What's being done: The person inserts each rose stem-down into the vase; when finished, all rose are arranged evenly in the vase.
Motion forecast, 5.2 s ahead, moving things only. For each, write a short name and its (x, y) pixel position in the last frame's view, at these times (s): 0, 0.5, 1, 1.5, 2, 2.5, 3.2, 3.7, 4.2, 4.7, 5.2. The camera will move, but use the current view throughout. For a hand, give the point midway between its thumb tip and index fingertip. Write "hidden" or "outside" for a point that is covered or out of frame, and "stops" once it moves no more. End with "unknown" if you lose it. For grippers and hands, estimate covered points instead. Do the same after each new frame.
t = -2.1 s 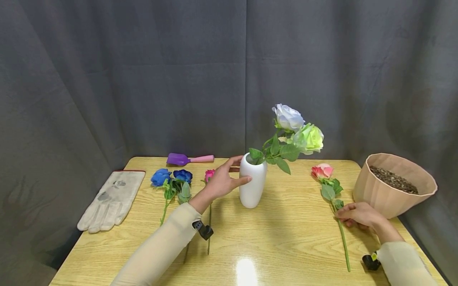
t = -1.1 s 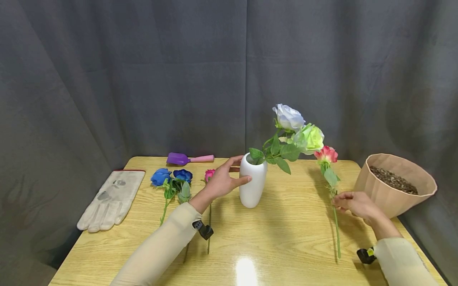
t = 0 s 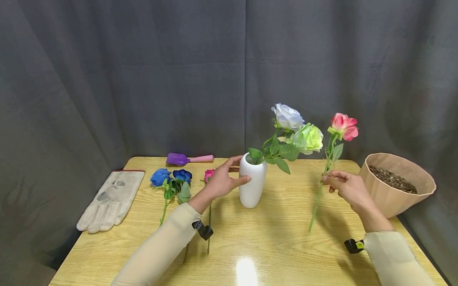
large coral-pink rose: (344, 127) (359, 116) (385, 115) (409, 118) (419, 124) (416, 131) (404, 131) (382, 128) (374, 126) (370, 122) (359, 122)
right hand: (318, 175) (315, 164) (321, 154) (325, 146) (325, 142) (323, 142) (312, 146) (299, 150) (294, 150) (290, 148) (279, 146)

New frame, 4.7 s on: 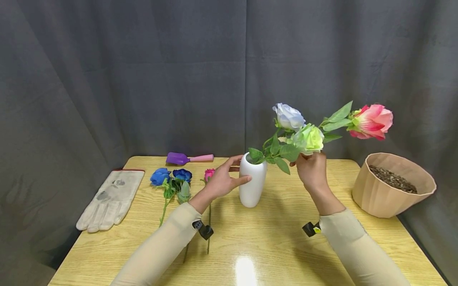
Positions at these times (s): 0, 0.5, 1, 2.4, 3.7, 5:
large coral-pink rose: (371, 122) (360, 122) (355, 123) (322, 122) (306, 123) (306, 123)
left hand: (247, 165) (248, 165) (248, 166) (248, 165) (246, 166) (230, 172)
right hand: (290, 148) (280, 146) (286, 149) (284, 153) (277, 161) (262, 165)

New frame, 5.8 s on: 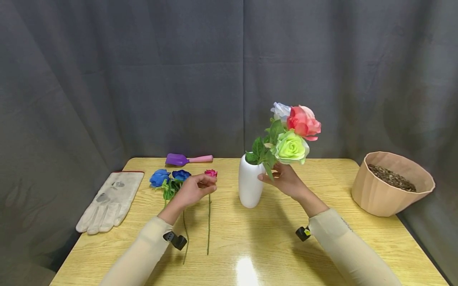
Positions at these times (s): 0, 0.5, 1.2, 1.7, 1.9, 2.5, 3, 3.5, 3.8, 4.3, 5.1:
small magenta rose: (211, 173) (211, 173) (211, 173) (211, 173) (211, 173) (210, 176) (212, 177) (208, 170) (204, 165) (200, 155) (184, 137)
left hand: (218, 182) (213, 189) (212, 198) (212, 201) (212, 202) (212, 203) (210, 204) (208, 199) (206, 195) (206, 188) (202, 171)

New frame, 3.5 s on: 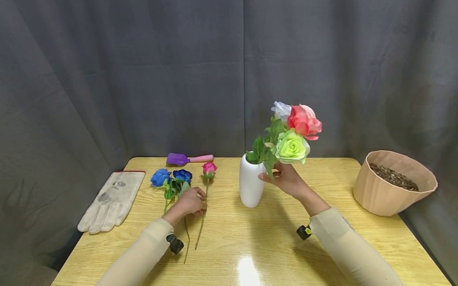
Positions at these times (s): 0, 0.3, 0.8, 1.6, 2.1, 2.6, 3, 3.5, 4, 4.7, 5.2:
small magenta rose: (209, 169) (205, 165) (200, 154) (185, 137) (174, 125) (164, 118) (160, 115) (151, 113) (154, 111) (160, 112) (183, 117)
left hand: (209, 198) (207, 194) (207, 187) (202, 171) (201, 158) (198, 148) (199, 142) (197, 136) (203, 133) (212, 131) (228, 141)

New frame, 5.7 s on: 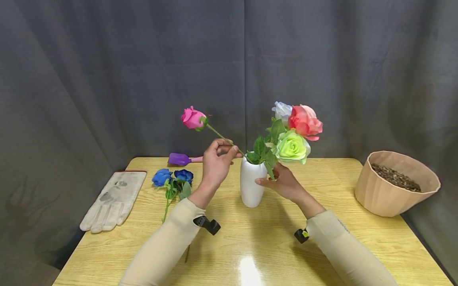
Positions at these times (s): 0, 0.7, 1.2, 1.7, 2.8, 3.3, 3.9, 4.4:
small magenta rose: (192, 118) (213, 131) (240, 142) stops
left hand: (236, 146) (246, 159) (242, 160) (230, 165) (206, 175) (197, 181) (191, 196) (190, 201)

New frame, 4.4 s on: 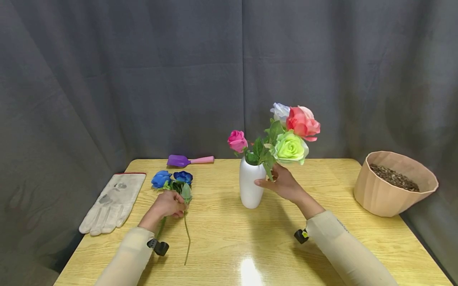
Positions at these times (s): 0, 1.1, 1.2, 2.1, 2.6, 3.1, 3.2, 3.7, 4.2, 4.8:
dark blue rose: (183, 177) (186, 174) (187, 173) (189, 153) (179, 140) (157, 133) (154, 131) (139, 129) (137, 128) (141, 130)
left hand: (189, 202) (188, 197) (187, 196) (190, 188) (194, 178) (191, 167) (190, 164) (186, 156) (194, 147) (201, 143)

